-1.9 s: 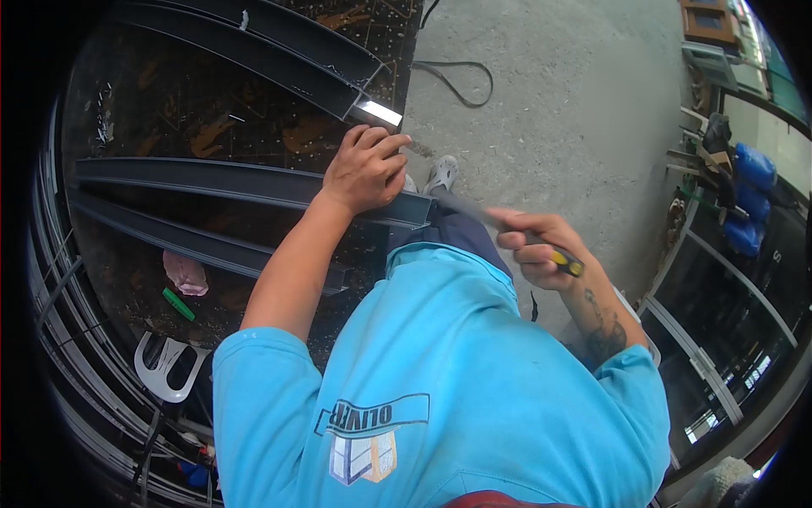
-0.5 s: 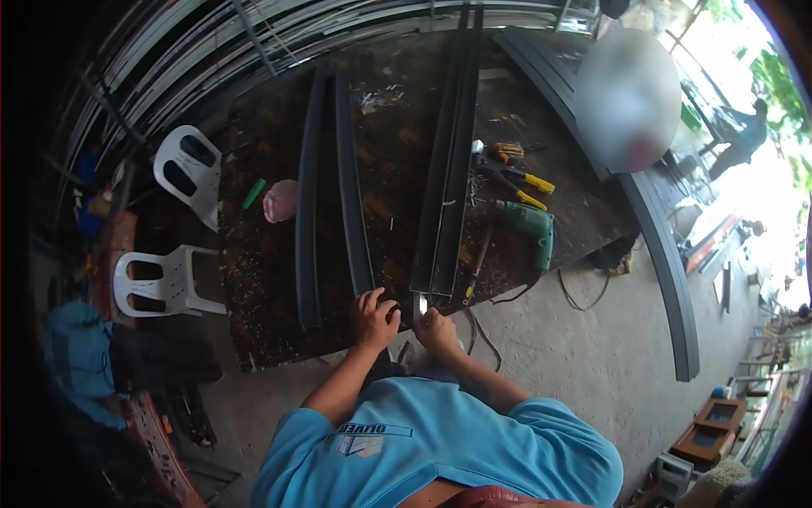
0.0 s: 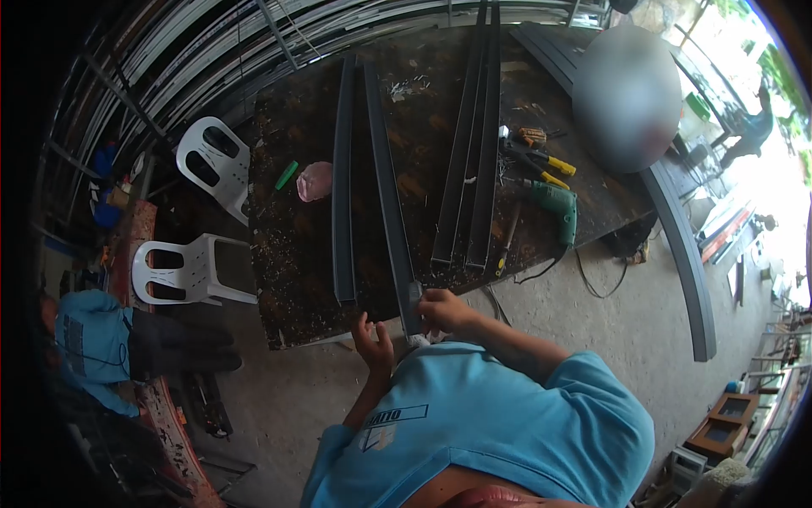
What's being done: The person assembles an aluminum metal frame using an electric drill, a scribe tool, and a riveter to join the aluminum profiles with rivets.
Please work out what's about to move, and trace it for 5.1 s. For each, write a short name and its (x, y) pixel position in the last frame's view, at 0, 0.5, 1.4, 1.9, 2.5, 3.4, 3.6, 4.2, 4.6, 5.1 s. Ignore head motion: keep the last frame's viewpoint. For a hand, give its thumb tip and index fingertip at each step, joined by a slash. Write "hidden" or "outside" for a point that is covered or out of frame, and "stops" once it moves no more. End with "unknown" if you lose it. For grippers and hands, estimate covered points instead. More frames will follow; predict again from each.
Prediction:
short shiny aluminum piece: (416, 293) (509, 206) (502, 215) stops
dark aluminum profile with white label film: (386, 190) (380, 202) (391, 139) (353, 160) (353, 158) (413, 106) (417, 43) (577, 70) (593, 88) (525, 153)
long dark aluminum profile with latch: (459, 146) (459, 146) (457, 116) (423, 136) (393, 149) stops
left hand: (380, 324)/(367, 315) (401, 325)/(404, 327) (393, 279)/(390, 299) (352, 260)/(353, 277) (350, 276)/(359, 282) (432, 271)/(424, 258) (471, 255)/(452, 241) (442, 261)/(425, 256) (437, 257)/(421, 250) (419, 279)/(399, 267)
right hand: (419, 305)/(421, 308) (508, 234)/(511, 235) (436, 235)/(429, 230) (404, 252)/(399, 246) (343, 216)/(364, 201) (410, 185)/(412, 170) (455, 177)/(427, 134) (572, 87)/(563, 75) (619, 85)/(588, 65) (595, 71)/(573, 50)

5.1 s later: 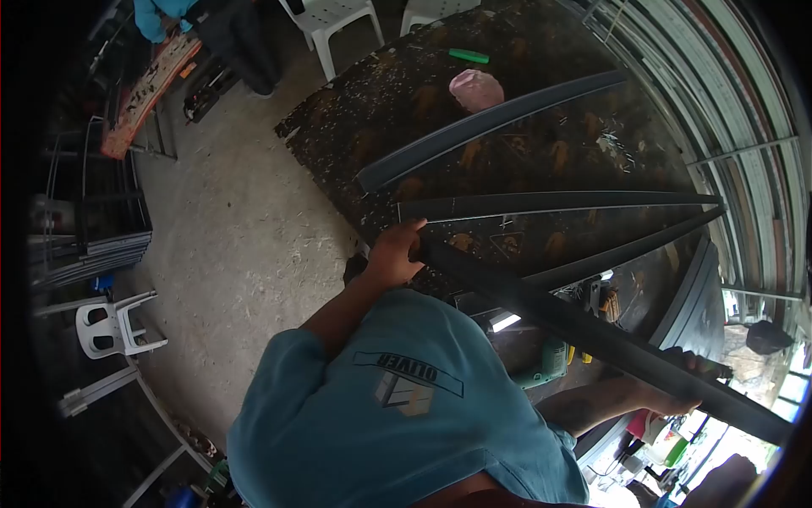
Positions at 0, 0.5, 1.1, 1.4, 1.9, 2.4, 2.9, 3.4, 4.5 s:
dark aluminum profile with white label film: (596, 337) (636, 240) (584, 62) (595, 71) (553, 20) (583, 17) outside outside outside
left hand: (419, 266)/(422, 239) (407, 234)/(403, 202) (401, 230)/(392, 199) (400, 230)/(391, 200) (401, 232)/(391, 200) (400, 234)/(390, 200) (401, 235)/(389, 200) (398, 234)/(389, 199) (389, 246)/(378, 213)
right hand: (696, 402)/(715, 368) (755, 279)/(765, 228) outside (729, 81)/outside (210, 14)/outside (140, 31)/outside (210, 7)/outside outside (491, 269)/(509, 218)

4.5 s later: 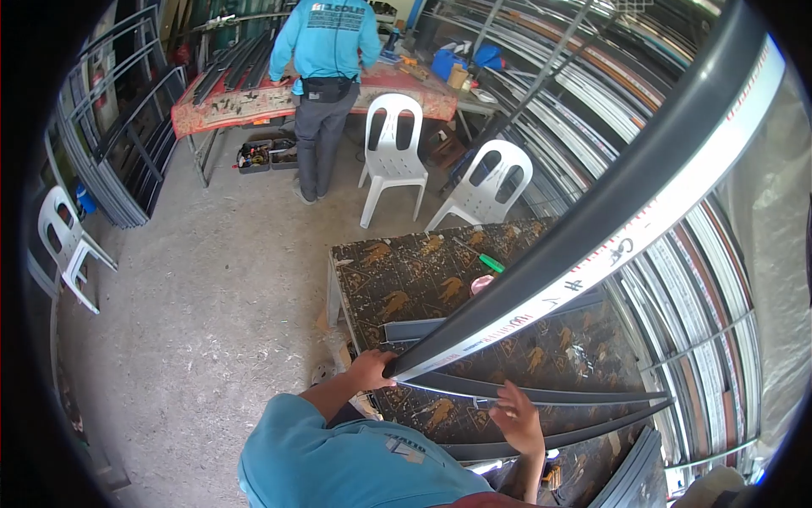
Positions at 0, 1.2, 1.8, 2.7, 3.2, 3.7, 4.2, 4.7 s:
dark aluminum profile with white label film: (609, 229) (341, 178) (341, 168) (308, 312) (363, 368) (372, 376) (369, 379) (415, 361)
green electric drill: hidden (498, 506) outside (489, 419) (463, 395) (458, 391) (460, 388) (465, 389)
left hand: (395, 385)/(395, 357) (401, 385)/(403, 367) (407, 392)/(405, 361) (408, 386)/(409, 359) (419, 384)/(411, 355) (417, 382)/(411, 356) (413, 382)/(406, 356) (433, 375)/(430, 345)
right hand: (490, 413)/(509, 384) outside outside (529, 413)/(501, 417) (496, 381)/(472, 393) (492, 373)/(468, 389) stops

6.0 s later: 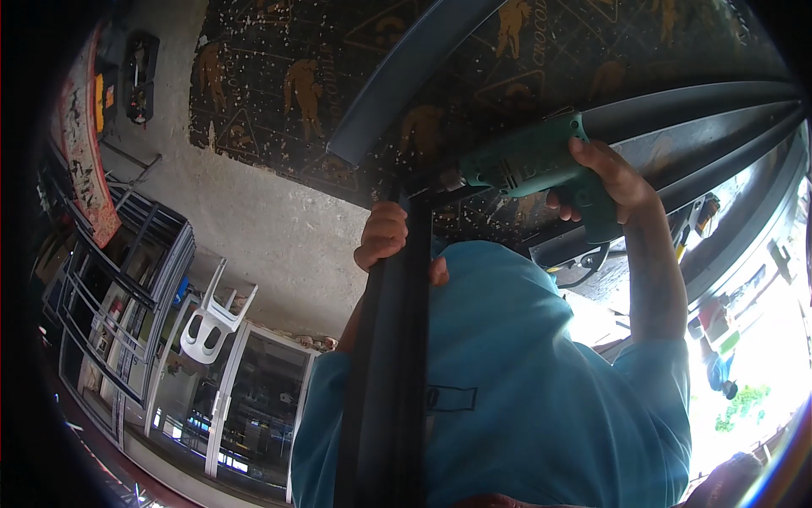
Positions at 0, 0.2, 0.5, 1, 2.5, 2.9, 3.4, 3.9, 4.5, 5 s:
green electric drill: (533, 159) (531, 158) (534, 156) (535, 155) (522, 159) (513, 182) (508, 194) (504, 207) (502, 216) (499, 218)
right hand: (578, 137)/(544, 164) (574, 138)/(544, 161) (560, 167)/(541, 163) (563, 171)/(542, 166) (559, 211)/(540, 169) (553, 237)/(524, 162) (550, 239)/(516, 166) (539, 250)/(513, 173) (535, 253)/(509, 181) (535, 247)/(507, 181)

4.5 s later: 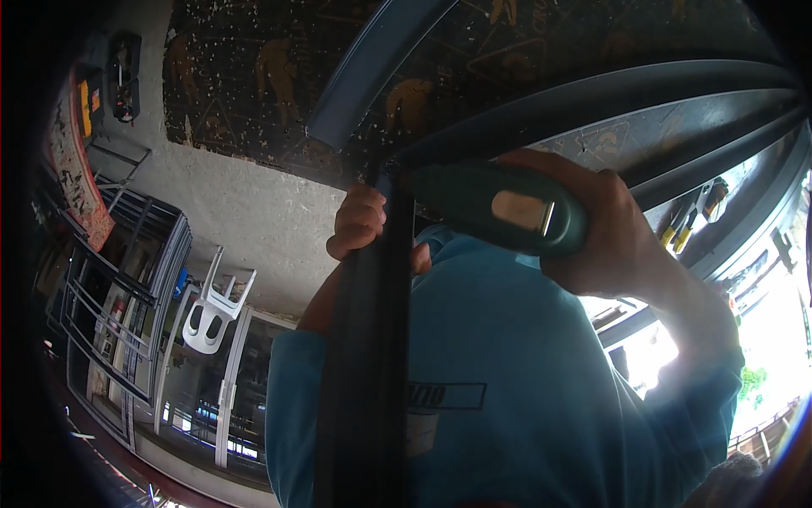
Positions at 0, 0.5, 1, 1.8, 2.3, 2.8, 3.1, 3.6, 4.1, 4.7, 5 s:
dark aluminum profile with white label film: (365, 381) (365, 381) (366, 385) outside outside outside outside outside hidden hidden hidden
green electric drill: (501, 206) (498, 207) (505, 134) (699, 293) (651, 289) (653, 277) (651, 270) (654, 303) stops
yellow-handled hand riveter: (681, 222) (681, 222) (681, 222) (681, 222) (681, 222) (681, 222) (681, 222) (693, 216) (686, 221) (674, 342) (588, 364)
left hand: (422, 254)/(371, 227) (425, 253)/(370, 229) (424, 249)/(371, 231) (408, 205)/(386, 185) (411, 205)/(395, 184) (410, 202)/(374, 168) (409, 197)/(368, 167) (417, 207)/(364, 176) (406, 206)/(361, 182) (444, 244)/(371, 226) (553, 418)/(588, 374)
right hand: (538, 247)/(509, 165) (538, 239)/(506, 165) (544, 196)/(520, 154) (680, 326)/(682, 290) (637, 307)/(644, 287) (648, 286)/(650, 271) (644, 278)/(638, 275) (673, 243)/(676, 236) (671, 232)/(670, 228) (652, 389)/(649, 387) (586, 418)/(588, 411)

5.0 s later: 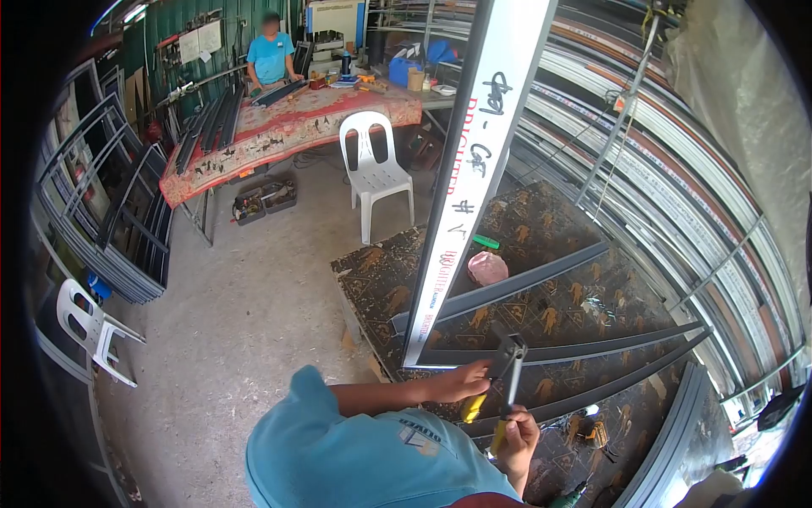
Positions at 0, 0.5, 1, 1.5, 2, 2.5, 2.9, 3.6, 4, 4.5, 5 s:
dark aluminum profile with white label film: (476, 155) (476, 155) (476, 155) (476, 155) (476, 155) (476, 155) (476, 155) (358, 177) (255, 170) (254, 247) (296, 294)
yellow-handled hand riveter: (499, 385) (477, 399) (463, 406) (457, 407) (459, 406) (510, 397) (509, 382) (465, 373) (455, 376) (459, 377) (452, 378)
left hand: (486, 386)/(498, 371) (492, 421)/(500, 401) (472, 429)/(481, 411) (472, 428)/(481, 408) (479, 426)/(484, 405) (518, 405)/(520, 383) (521, 353)/(524, 362) (418, 365)/(409, 340) stops
right hand: (511, 422)/(510, 420) (540, 416)/(546, 412) (524, 409)/(529, 405) (519, 408)/(523, 403) (519, 422)/(531, 398) (491, 413)/(503, 399) (511, 414)/(506, 384) (488, 379)/(470, 366) (476, 381)/(447, 387) (476, 378)/(447, 383) (472, 384)/(452, 379)

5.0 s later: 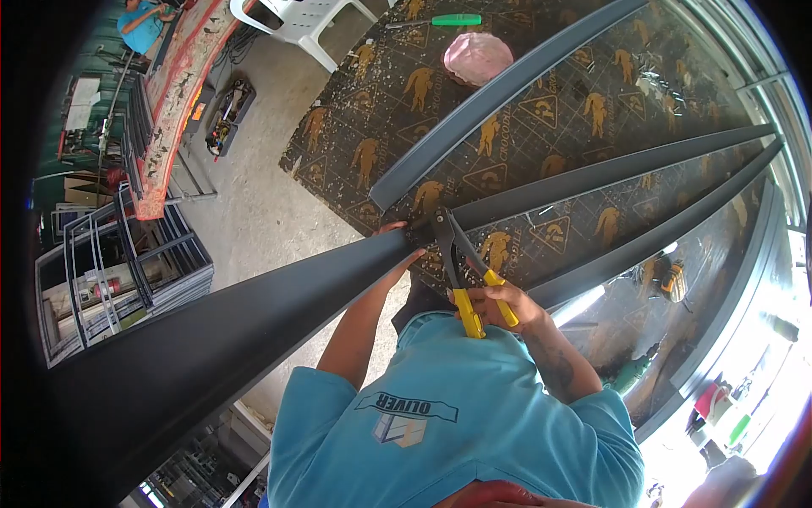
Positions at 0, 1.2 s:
dark aluminum profile with white label film: (203, 356) (144, 247)
yellow-handled hand riveter: (467, 269) (455, 291)
left hand: (421, 251)/(404, 226) (417, 284)/(374, 221)
right hand: (490, 289)/(467, 268) (475, 287)/(450, 289)

